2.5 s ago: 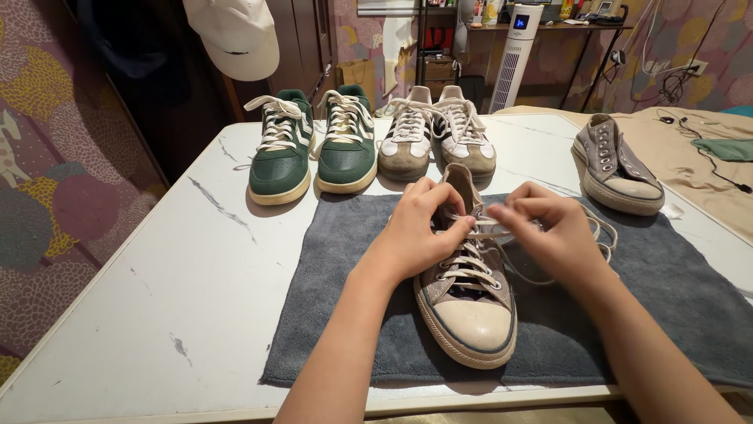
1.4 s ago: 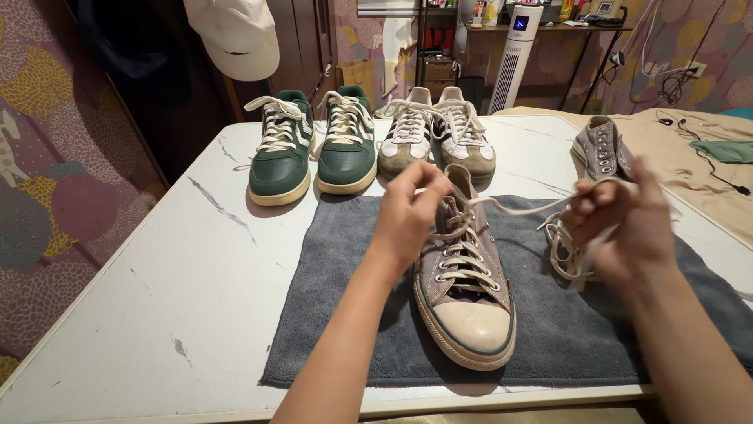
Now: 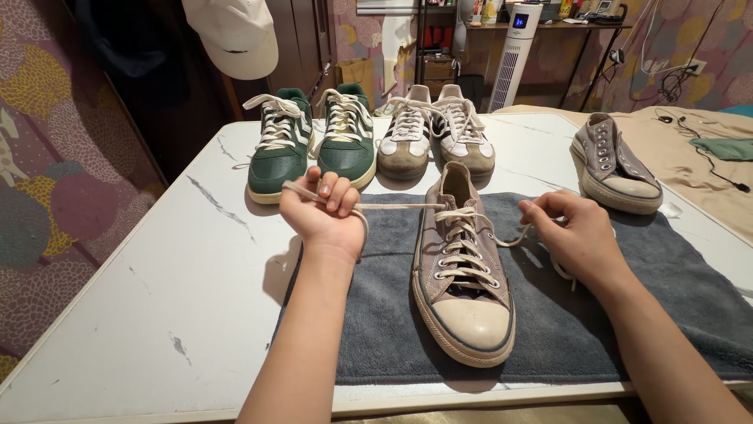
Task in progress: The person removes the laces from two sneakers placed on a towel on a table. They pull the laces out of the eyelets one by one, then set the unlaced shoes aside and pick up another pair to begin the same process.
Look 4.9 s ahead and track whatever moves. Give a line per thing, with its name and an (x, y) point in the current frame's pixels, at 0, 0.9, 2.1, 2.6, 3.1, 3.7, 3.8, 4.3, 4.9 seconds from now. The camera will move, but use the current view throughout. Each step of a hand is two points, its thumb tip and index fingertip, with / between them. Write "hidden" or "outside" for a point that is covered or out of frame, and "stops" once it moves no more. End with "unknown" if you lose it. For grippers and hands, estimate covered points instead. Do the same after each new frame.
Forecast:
white shoelace: (453, 230) (461, 259) (492, 231) (493, 232) (492, 234) (485, 246) (486, 249) (466, 260) (468, 257)
left hand: (299, 172)/(314, 170) (449, 208)/(459, 192) (450, 200)/(445, 204) (451, 201)/(446, 204) (452, 204)/(449, 209) (461, 213)/(457, 211) (461, 214)/(460, 211) (461, 218)/(461, 210) (456, 221)/(466, 224)
right hand: (526, 208)/(525, 217) (461, 216)/(461, 206) (692, 166)/(632, 192) (571, 185)/(598, 126) (642, 176)/(663, 163) (565, 203)/(541, 224) (557, 210)/(533, 220) (488, 215)/(477, 186) (486, 218)/(480, 213)

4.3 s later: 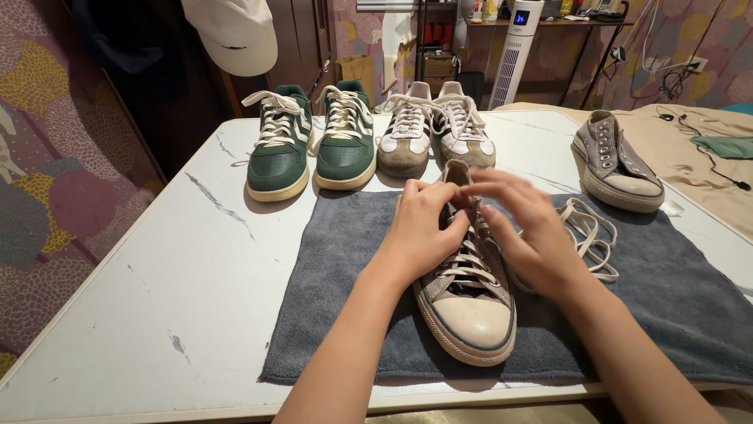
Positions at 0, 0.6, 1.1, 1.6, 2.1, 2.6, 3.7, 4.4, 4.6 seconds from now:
white shoelace: (468, 259) (471, 256) (470, 259) (470, 259) (466, 238) (459, 236) (453, 227) (467, 252) (467, 252)
left hand: (464, 217)/(463, 208) (458, 219)/(469, 223) (477, 226)/(463, 230) (478, 231)/(470, 224) (451, 183)/(446, 160) (426, 175)/(421, 164) (365, 152)/(375, 151) (478, 221)/(482, 203) (473, 220)/(474, 211)
right hand: (491, 214)/(479, 184) (489, 216)/(482, 212) (486, 226)/(478, 214) (488, 226)/(481, 215) (486, 225)/(482, 213) (485, 227)/(480, 213) (488, 228)/(484, 215) (485, 228)/(482, 210) (491, 228)/(487, 210)

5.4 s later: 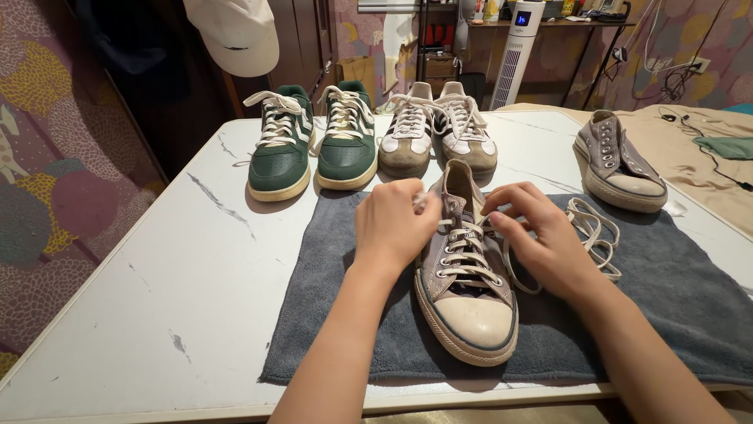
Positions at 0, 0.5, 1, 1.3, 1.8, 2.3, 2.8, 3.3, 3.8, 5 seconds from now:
white shoelace: (464, 244) (466, 254) (465, 256) (466, 252) (485, 240) (501, 234) (499, 235) (499, 247) (482, 247) (464, 249)
left hand: (428, 195)/(418, 204) (451, 204)/(463, 182) (460, 208)/(448, 205) (455, 207)/(458, 209) (456, 206)/(459, 208) (457, 206)/(461, 210) (455, 206)/(461, 212) (478, 229)/(466, 227) (458, 188)/(460, 200) (450, 175)/(458, 194)
right hand: (488, 219)/(486, 212) (478, 225)/(476, 211) (472, 234)/(479, 215) (480, 231)/(473, 222) (524, 201)/(519, 210) (638, 177)/(662, 141) (601, 168)/(635, 139) (656, 187)/(636, 184) (587, 179)/(590, 175) (488, 223)/(486, 209)

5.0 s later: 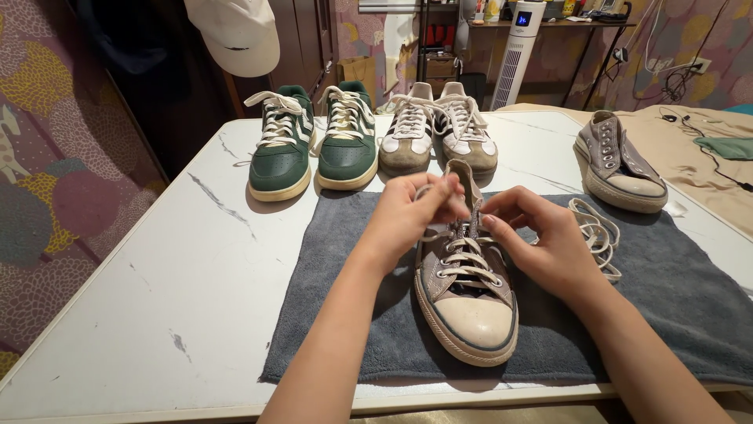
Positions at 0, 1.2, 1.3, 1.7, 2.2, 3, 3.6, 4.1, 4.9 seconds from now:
white shoelace: (464, 250) (469, 257) (469, 257) (466, 252) (447, 238) (455, 250) (464, 265) (464, 265) (494, 243)
left hand: (450, 176)/(458, 195) (452, 228)/(477, 195) (454, 227)/(478, 202) (456, 195)/(464, 187) (350, 149)/(359, 143) (401, 190)/(396, 193) (470, 211)/(467, 191) (456, 212)/(450, 206) (450, 210)/(442, 206)
right hand: (487, 224)/(485, 210) (483, 235)/(482, 227) (482, 235)/(482, 227) (483, 233)/(483, 225) (481, 234)/(480, 229) (470, 233)/(465, 217) (468, 244)/(463, 223) (456, 250)/(474, 244) (587, 179)/(552, 202)

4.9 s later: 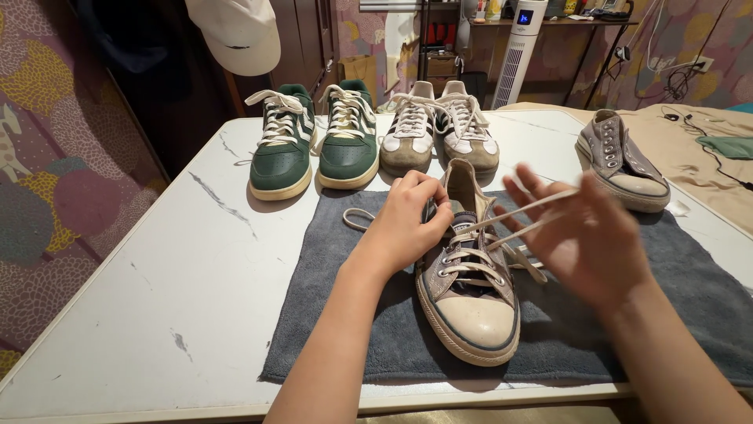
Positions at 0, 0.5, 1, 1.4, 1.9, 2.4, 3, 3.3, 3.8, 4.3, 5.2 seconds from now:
white shoelace: (494, 241) (504, 239) (506, 238) (506, 241) (507, 245) (503, 252) (484, 252) (473, 251) (466, 250) stops
left hand: (450, 208)/(442, 204) (452, 208)/(443, 204) (451, 207)/(443, 204) (450, 207)/(444, 203) (451, 207)/(445, 204) (481, 244)/(469, 242) (469, 230)/(443, 227) (469, 220)/(444, 224) (436, 199)/(456, 188) (457, 200)/(455, 199) (471, 221)/(443, 240)
right hand: (588, 176)/(552, 199) (616, 197)/(653, 143) (606, 182)/(666, 142) (664, 161)/(667, 167) (693, 168)/(703, 168) (574, 204)/(550, 192) (541, 197)/(535, 185) (499, 220)/(487, 176) (501, 233)/(483, 208) (505, 222)/(491, 211) (503, 223)/(490, 213)

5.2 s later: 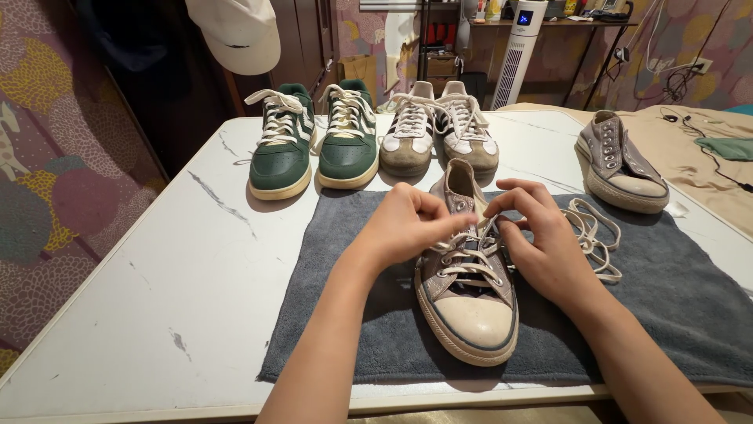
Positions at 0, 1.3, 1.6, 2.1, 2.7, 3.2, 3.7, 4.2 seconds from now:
white shoelace: (465, 252) (448, 244) (446, 243) (466, 254) (447, 243) (451, 255) (456, 261) (458, 269)
left hand: (471, 221)/(443, 240) (406, 148)/(416, 174) (365, 134)/(386, 152) (453, 246)/(449, 232) (375, 160)/(380, 166) (401, 186)/(389, 203) (424, 190)/(408, 176) (452, 210)/(454, 198)
right hand: (503, 223)/(490, 213) (504, 223)/(491, 216) (505, 223)/(491, 217) (503, 225)/(489, 217) (504, 223)/(491, 218) (485, 240)/(473, 230) (474, 249)/(472, 241) (462, 260)/(462, 261)

